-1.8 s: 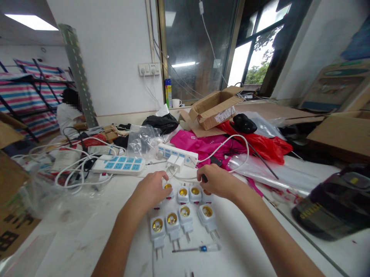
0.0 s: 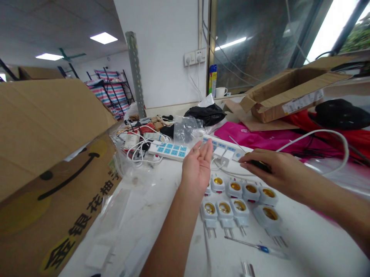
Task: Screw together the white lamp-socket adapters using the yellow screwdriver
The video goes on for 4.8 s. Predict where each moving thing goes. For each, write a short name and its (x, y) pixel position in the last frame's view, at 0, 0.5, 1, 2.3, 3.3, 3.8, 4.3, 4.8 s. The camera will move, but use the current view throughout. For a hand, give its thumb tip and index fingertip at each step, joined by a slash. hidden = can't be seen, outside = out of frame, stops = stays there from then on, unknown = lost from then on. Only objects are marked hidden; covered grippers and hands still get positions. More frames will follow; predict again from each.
yellow and black screwdriver: (253, 162) (254, 151) (265, 147) (274, 145) (263, 149) (267, 145) (267, 147) (270, 144)
left hand: (200, 149)/(200, 141) (230, 151)/(235, 144) (232, 147)/(228, 138) (252, 155)/(265, 160) (240, 157)/(250, 163) (198, 136)/(199, 134) (209, 139)/(210, 140) (213, 137)/(213, 146)
right hand: (243, 161)/(238, 164) (242, 159)/(236, 159) (250, 156)/(248, 159) (254, 157)/(256, 160) (247, 162)/(244, 165) (249, 155)/(248, 162) (246, 155)/(248, 163) (250, 151)/(248, 157)

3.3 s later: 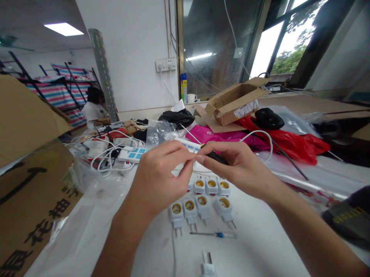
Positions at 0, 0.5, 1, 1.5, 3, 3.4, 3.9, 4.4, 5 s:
yellow and black screwdriver: (207, 149) (209, 146) (209, 148) (211, 145) outside outside outside outside outside
left hand: (190, 158)/(197, 163) (154, 141)/(152, 140) (162, 143)/(161, 145) (166, 142)/(166, 150) outside outside outside outside outside
right hand: (195, 162)/(196, 164) (196, 155)/(199, 161) (193, 156)/(198, 162) (196, 153)/(198, 157) outside outside outside outside outside

